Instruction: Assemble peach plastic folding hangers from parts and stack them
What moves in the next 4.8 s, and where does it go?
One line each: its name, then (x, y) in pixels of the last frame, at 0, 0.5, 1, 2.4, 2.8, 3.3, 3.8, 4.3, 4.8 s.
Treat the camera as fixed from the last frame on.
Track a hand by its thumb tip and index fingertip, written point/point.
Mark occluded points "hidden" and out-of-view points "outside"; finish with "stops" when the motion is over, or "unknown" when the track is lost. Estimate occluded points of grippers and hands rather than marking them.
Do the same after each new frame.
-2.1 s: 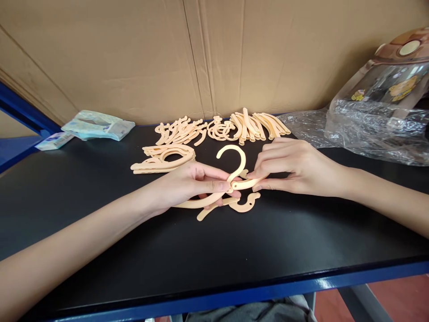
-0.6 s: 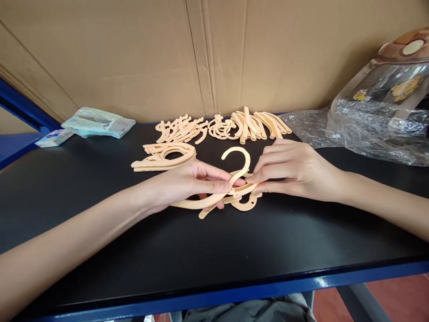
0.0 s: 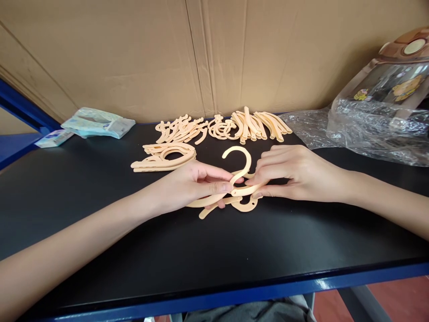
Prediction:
peach folding hanger body with hook: (231, 183) (231, 178) (229, 173) (259, 159) (259, 163) (259, 166) (260, 167) (257, 174) (257, 174)
curved peach hanger arm: (251, 190) (252, 187) (255, 173) (246, 145) (249, 148) (248, 152) (250, 151) (245, 152) (245, 152)
peach hanger end piece with notch: (249, 176) (249, 176) (249, 176) (249, 176) (237, 172) (235, 167) (230, 158) (232, 161) (229, 188)
left hand: (238, 189)/(241, 196) (236, 182)/(245, 182) (239, 175)/(239, 185) (225, 177)/(238, 169) (230, 181)/(237, 167) (214, 168)/(222, 156) (207, 152)/(212, 150) (206, 151)/(212, 153) (245, 204)/(230, 184)
right hand: (254, 197)/(249, 193) (256, 192)/(254, 195) (250, 181)/(252, 172) (265, 154)/(257, 142) (263, 148)/(255, 149) (259, 153)/(253, 152) (257, 153)/(252, 152) (250, 173)/(251, 170) (247, 195)/(254, 188)

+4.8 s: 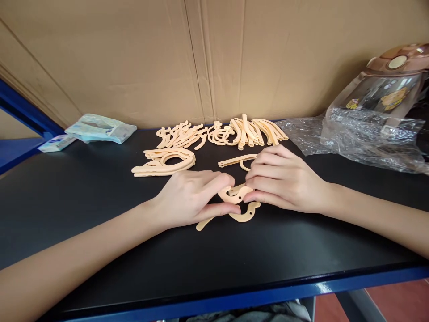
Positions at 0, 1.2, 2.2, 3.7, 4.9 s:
peach folding hanger body with hook: (245, 167) (253, 176) (254, 171) (253, 170) (254, 176)
curved peach hanger arm: (241, 158) (243, 162) (242, 162) (241, 162) (241, 167)
peach hanger end piece with notch: (227, 193) (227, 175) (218, 165) (217, 178) hidden
left hand: (242, 209)/(228, 189) (223, 176)/(222, 185) (217, 167)/(216, 176) (229, 184)/(206, 191) (221, 181)/(219, 184)
right hand: (244, 200)/(251, 193) (251, 191)/(243, 186) (252, 186)/(242, 178) (252, 186)/(243, 178) (253, 189)/(243, 184)

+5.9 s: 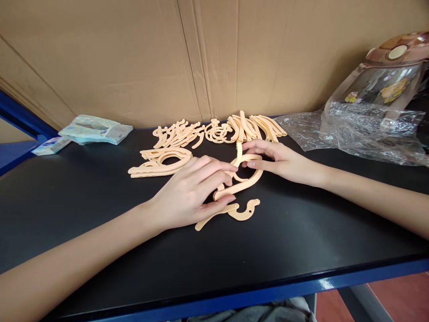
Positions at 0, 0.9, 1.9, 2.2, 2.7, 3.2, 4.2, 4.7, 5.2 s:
peach folding hanger body with hook: (244, 175) (249, 165) (244, 175) (229, 177) (222, 183) (212, 191) (220, 178) (213, 184) (209, 190)
curved peach hanger arm: (249, 157) (237, 147) (237, 163) (236, 169) (231, 177) (225, 190) (229, 192) (222, 191) (215, 210)
peach hanger end piece with notch: (239, 156) (248, 170) (229, 176) (219, 169) (218, 163) (219, 165) (221, 171) (222, 175) (219, 175)
peach hanger end piece with notch: (231, 210) (231, 210) (231, 210) (231, 210) (240, 203) (274, 186) (259, 165) (246, 176) (264, 193)
left hand: (233, 195)/(228, 189) (226, 188)/(232, 187) (214, 177)/(228, 173) (217, 173)/(223, 161) (220, 174)/(223, 175) (215, 175)/(221, 177) (220, 193)/(223, 196) (213, 175)/(226, 173) (207, 171)/(221, 171)
right hand: (246, 164)/(238, 153) (254, 157)/(243, 159) (246, 165)/(242, 163) (247, 172)/(242, 176) (253, 185)/(248, 197) (249, 170)/(254, 170) (249, 169)/(250, 169) (247, 178)/(245, 180) (246, 188)/(244, 192)

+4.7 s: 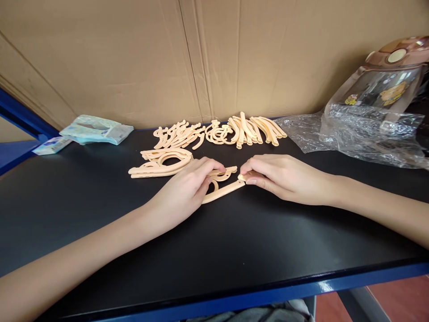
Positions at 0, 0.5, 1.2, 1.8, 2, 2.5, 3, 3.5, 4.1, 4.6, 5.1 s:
peach folding hanger body with hook: (213, 185) (209, 191) (214, 177) (210, 175) (206, 171) (191, 169) (193, 170) (193, 171) (194, 171) (198, 168) (206, 167)
curved peach hanger arm: (222, 192) (215, 211) (220, 203) (221, 197) (221, 195) (222, 194) (223, 194) (223, 195) (225, 198) (220, 201) (236, 210)
peach hanger end piece with notch: (222, 176) (220, 176) (218, 171) (216, 167) (212, 164) (201, 161) (207, 161) (209, 162) (210, 161) (209, 159) (210, 156)
peach hanger end piece with notch: (246, 178) (264, 195) (262, 180) (254, 179) (255, 187) (253, 188) (252, 193) (252, 194) (251, 201) (254, 201) (250, 185)
left hand: (213, 176)/(226, 174) (207, 172)/(221, 172) (230, 204)/(223, 206) (233, 198)/(228, 200) (233, 197)/(228, 199) (234, 198)/(227, 201) (233, 197)/(225, 204) (233, 200)/(226, 206) (234, 201)/(229, 208) (237, 207)/(229, 205) (241, 217)/(240, 209)
right hand: (247, 180)/(245, 181) (246, 190)/(244, 194) (246, 180)/(243, 176) (246, 181)/(253, 185) (245, 191)/(257, 195) (245, 197)/(257, 198) (245, 198)/(256, 201) (245, 199)/(256, 202) (243, 203)/(257, 205) (242, 210)/(257, 200) (247, 181)/(245, 177)

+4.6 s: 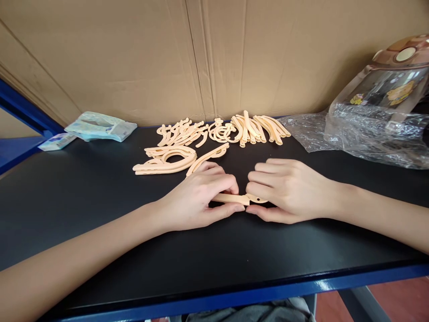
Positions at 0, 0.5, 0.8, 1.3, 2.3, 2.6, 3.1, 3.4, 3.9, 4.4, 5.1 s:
peach folding hanger body with hook: (202, 165) (211, 164) (214, 165) (217, 181) (219, 184) (222, 184) (225, 184) (229, 186) (230, 186) stops
curved peach hanger arm: (225, 198) (240, 207) (235, 208) (230, 210) (230, 204) (233, 200) (233, 200) (236, 200) (237, 199) (236, 200) (244, 195)
peach hanger end piece with notch: (214, 156) (214, 153) (215, 154) (218, 157) (222, 162) (223, 163) (230, 166) (237, 168) (238, 167) (237, 168) (229, 166)
peach hanger end piece with notch: (258, 199) (254, 183) (248, 187) (245, 190) hidden hidden hidden hidden hidden hidden hidden
left hand: (241, 204)/(233, 202) (245, 213)/(244, 206) (245, 218)/(240, 201) (226, 179)/(234, 162) (216, 163)/(229, 159) (210, 171)/(231, 161) (217, 167)/(235, 165) (214, 172)/(235, 168) (218, 178)/(235, 167) (218, 180)/(236, 166) (217, 172)/(228, 175)
right hand: (246, 207)/(261, 198) (252, 179)/(249, 174) (252, 186)/(247, 194) (249, 226)/(256, 202) (260, 208)/(244, 210) (264, 198)/(248, 203) (260, 195)/(249, 202) (257, 195)/(252, 202) (254, 197)/(252, 203) (252, 198)/(251, 205) (254, 189)/(251, 191)

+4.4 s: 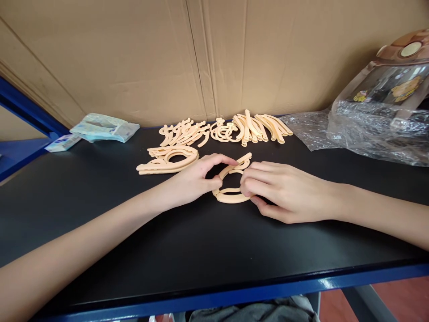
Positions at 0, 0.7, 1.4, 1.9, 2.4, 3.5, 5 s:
peach folding hanger body with hook: (231, 184) (235, 184) (238, 179) (246, 175) (250, 180) (247, 180) (206, 146)
curved peach hanger arm: (238, 199) (247, 194) (253, 181) (250, 163) (247, 166) (245, 162) (202, 134)
peach hanger end piece with notch: (239, 167) (230, 165) (226, 163) (227, 172) (225, 182) (231, 186) (187, 153)
peach hanger end piece with notch: hidden hidden (245, 160) (237, 159) (232, 171) (231, 171) (186, 142)
left hand: (220, 179)/(237, 165) (219, 171)/(230, 174) (218, 174)/(229, 168) (227, 180)/(228, 170) (239, 192)/(239, 168) (241, 200)/(243, 164) (206, 161)/(197, 136)
right hand: (254, 197)/(254, 203) (256, 188)/(253, 189) (260, 176)/(252, 177) (259, 163)/(253, 164) (252, 175)/(249, 172) (249, 188)/(241, 184) (263, 166)/(250, 165)

